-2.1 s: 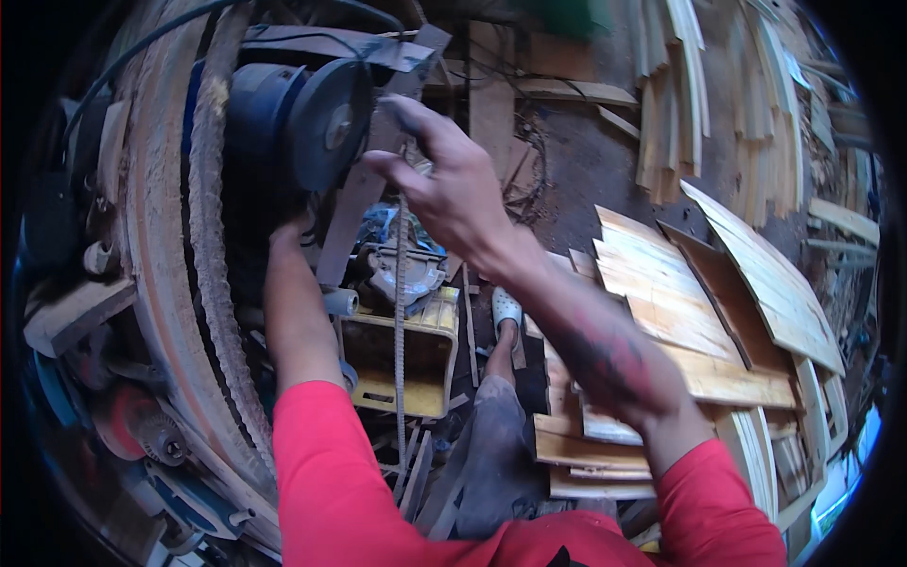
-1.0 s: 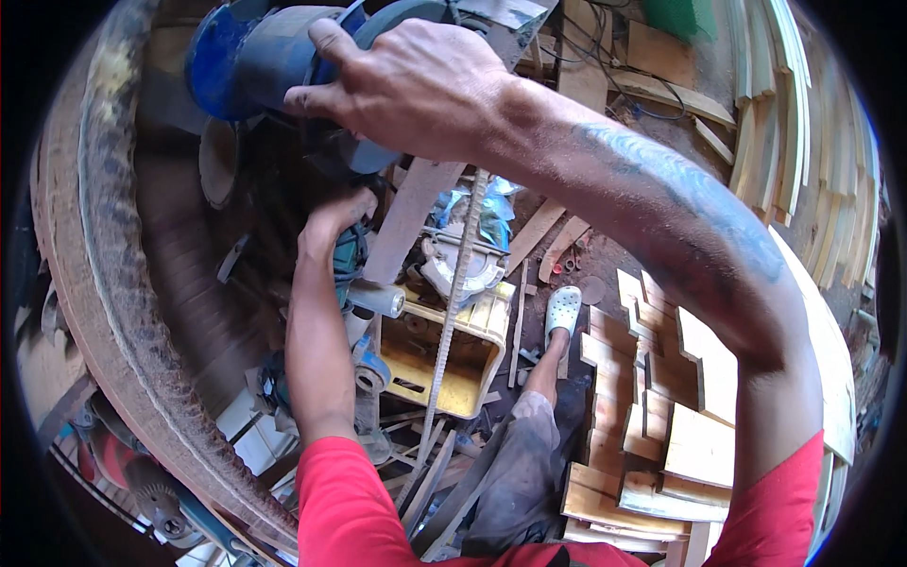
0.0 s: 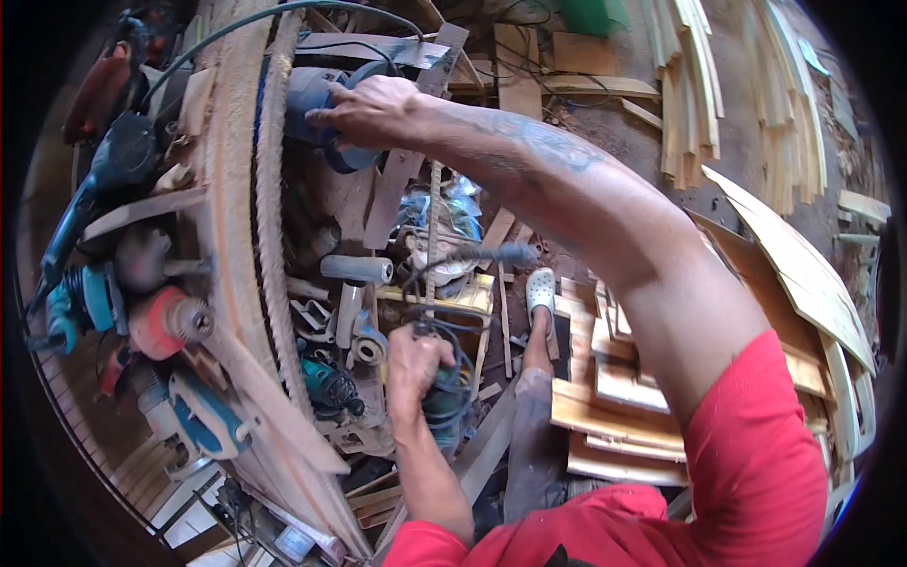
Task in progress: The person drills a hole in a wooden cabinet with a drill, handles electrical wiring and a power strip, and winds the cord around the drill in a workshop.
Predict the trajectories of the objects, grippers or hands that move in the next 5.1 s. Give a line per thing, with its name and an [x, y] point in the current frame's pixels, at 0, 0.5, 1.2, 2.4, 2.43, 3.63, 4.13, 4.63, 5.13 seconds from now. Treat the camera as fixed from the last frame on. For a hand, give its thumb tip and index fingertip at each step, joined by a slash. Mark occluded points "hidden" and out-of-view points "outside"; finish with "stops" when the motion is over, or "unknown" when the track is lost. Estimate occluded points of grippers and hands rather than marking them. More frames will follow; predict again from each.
green corded electric drill: [445, 386] [514, 535] outside outside outside outside outside outside outside
left hand: [434, 340]/[443, 350] [521, 517]/[521, 508] outside outside outside outside outside outside outside
right hand: [341, 139]/[328, 119] [506, 414]/[527, 380] outside outside outside outside outside outside outside

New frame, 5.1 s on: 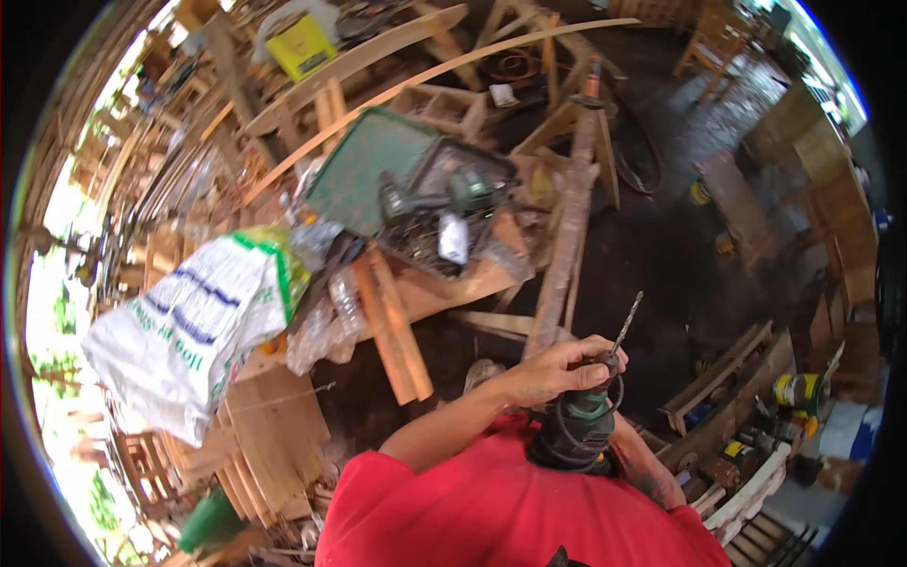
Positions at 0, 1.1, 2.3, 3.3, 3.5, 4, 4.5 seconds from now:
green corded electric drill: [578, 425] [712, 388] [678, 142] [691, 112] [694, 122] [707, 122] [732, 98]
claw hammer with orange and black handle: [592, 82] [592, 82] [596, 80] [692, 78] [694, 85] [722, 84] [743, 73]
metal drill bit: [628, 320] [765, 309] [604, 118] [630, 72] [634, 79] [652, 72] [697, 59]
left hand: [609, 373]/[626, 367] [752, 366]/[754, 350] [655, 130]/[647, 128] [675, 95]/[659, 86] [680, 105]/[669, 97] [692, 101]/[683, 96] [722, 83]/[716, 82]
right hand: [562, 403]/[555, 379] [722, 358]/[716, 351] [595, 98]/[583, 95] [701, 96]/[688, 81] [706, 107]/[693, 89] [723, 107]/[714, 86] [743, 91]/[738, 77]

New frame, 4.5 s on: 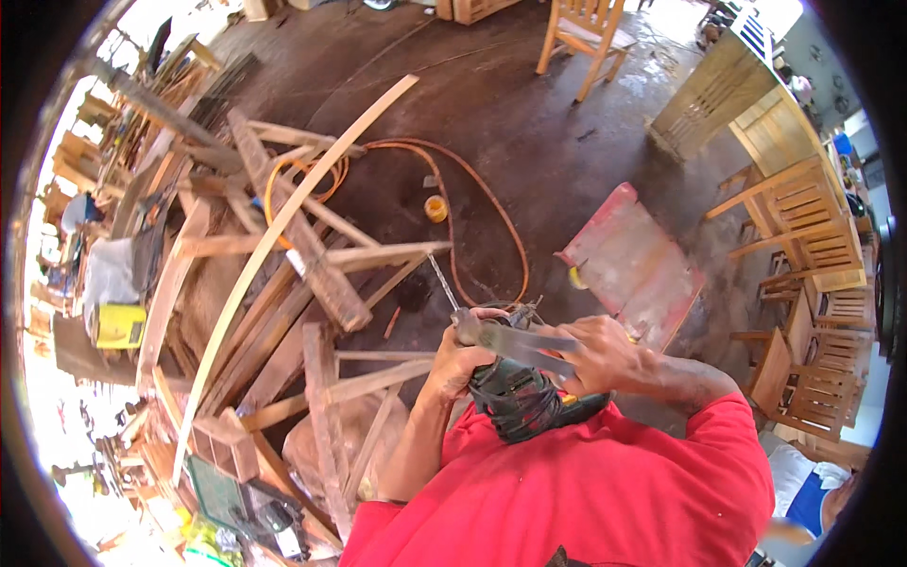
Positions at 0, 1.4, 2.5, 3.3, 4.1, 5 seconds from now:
green corded electric drill: [513, 394] [465, 8] outside [256, 8] [181, 68] [168, 84]
claw hammer with orange and black handle: [546, 352] outside outside outside [175, 63] [157, 131]
metal drill bit: [444, 281] [444, 8] outside [231, 44] [176, 135] [177, 132]
left hand: [498, 348]/[500, 316] outside outside [226, 30]/[229, 28] [167, 117]/[170, 123] [171, 76]/[172, 85]
right hand: [550, 367]/[539, 340] outside outside [254, 5]/[258, 10] [176, 71]/[182, 72] [157, 143]/[161, 141]

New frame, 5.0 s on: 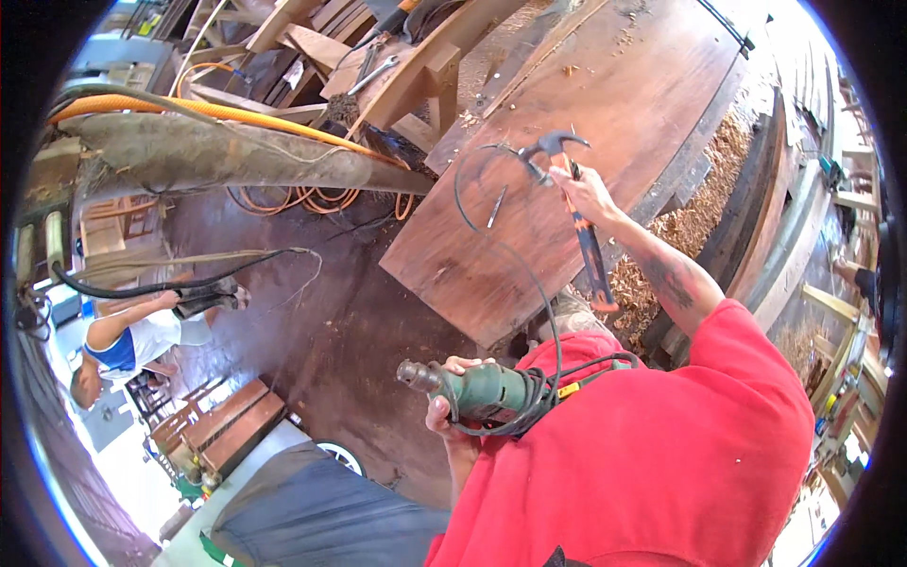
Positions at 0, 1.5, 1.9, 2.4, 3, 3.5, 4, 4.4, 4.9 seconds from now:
green corded electric drill: [493, 394] [385, 462] [341, 466] [232, 393] [167, 361] [143, 356] [127, 331] [124, 339] [132, 376]
claw hammer with orange and black handle: [581, 220] [559, 198] [559, 198] hidden hidden hidden hidden hidden hidden
left hand: [440, 403]/[463, 369] [346, 470]/[352, 450] [317, 473]/[315, 453] [214, 389]/[216, 375] [144, 366]/[145, 343] [127, 358]/[125, 344] [119, 334]/[121, 336] [117, 348]/[120, 350] [126, 388]/[128, 388]
right hand: [555, 167]/[560, 186] [426, 312]/[430, 295] [355, 352]/[366, 343] [207, 328]/[215, 324] [177, 349]/[181, 348] [149, 341]/[152, 338] [133, 329]/[138, 330] [136, 340]/[137, 344] [141, 375]/[144, 374]

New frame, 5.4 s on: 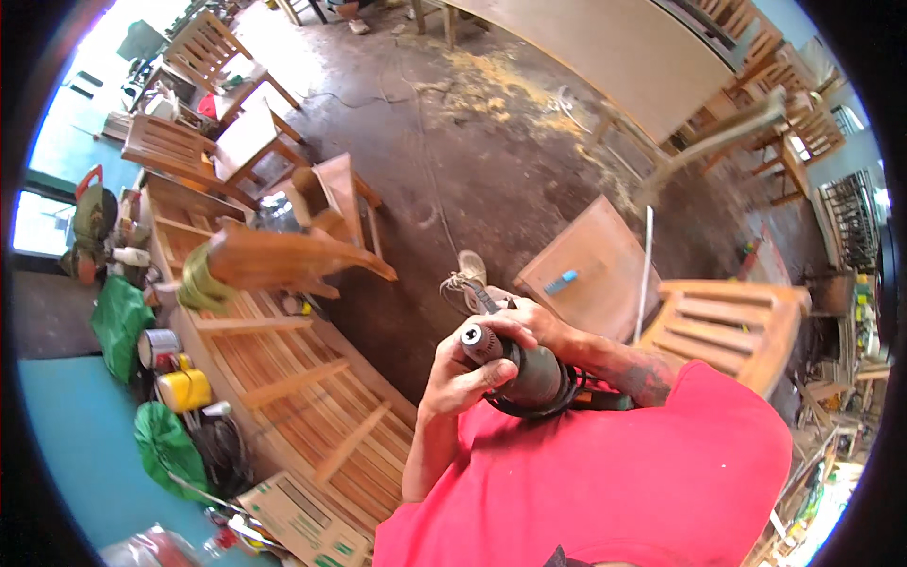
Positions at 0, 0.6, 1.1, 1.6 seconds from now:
green corded electric drill: [527, 376] [390, 84] [331, 42] [290, 5]
left hand: [515, 375]/[514, 321] [398, 53]/[401, 61] [317, 33]/[318, 34] [268, 6]/[270, 5]
right hand: [495, 330]/[492, 325] [403, 110]/[394, 114] outside outside

